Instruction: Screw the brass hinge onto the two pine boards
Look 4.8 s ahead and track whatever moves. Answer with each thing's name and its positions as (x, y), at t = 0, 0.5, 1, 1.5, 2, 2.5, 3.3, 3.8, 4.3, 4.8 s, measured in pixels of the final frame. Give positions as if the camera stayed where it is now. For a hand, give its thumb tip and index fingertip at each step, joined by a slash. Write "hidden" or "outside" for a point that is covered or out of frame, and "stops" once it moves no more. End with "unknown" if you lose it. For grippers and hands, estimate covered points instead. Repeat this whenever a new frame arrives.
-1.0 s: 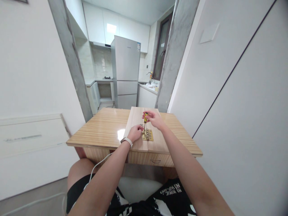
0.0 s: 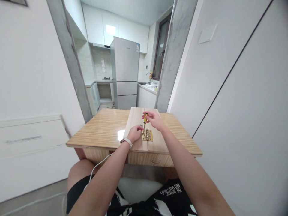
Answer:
yellow and black screwdriver: (145, 122) (145, 122) (145, 122) (145, 122) (147, 122) (151, 119) (164, 129) (164, 130) (157, 123) (155, 121)
left hand: (139, 131)/(143, 130) (140, 132)/(143, 130) (140, 131)/(143, 130) (140, 131)/(143, 130) (138, 131)/(143, 128) (138, 136)/(141, 135) (148, 129)/(150, 129) (149, 132)/(151, 132) stops
right hand: (144, 116)/(143, 114) (146, 116)/(144, 112) (145, 116)/(144, 114) (145, 116)/(144, 113) (147, 117)/(146, 113) (151, 113)/(150, 110) (166, 123)/(166, 120) (166, 124)/(166, 121) (161, 117)/(161, 114) (157, 116)/(156, 113)

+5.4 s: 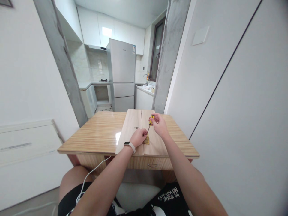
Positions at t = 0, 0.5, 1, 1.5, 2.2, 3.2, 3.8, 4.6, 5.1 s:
left hand: (146, 136)/(148, 135) (146, 136)/(147, 136) (139, 132)/(142, 130) (137, 132)/(138, 131) stops

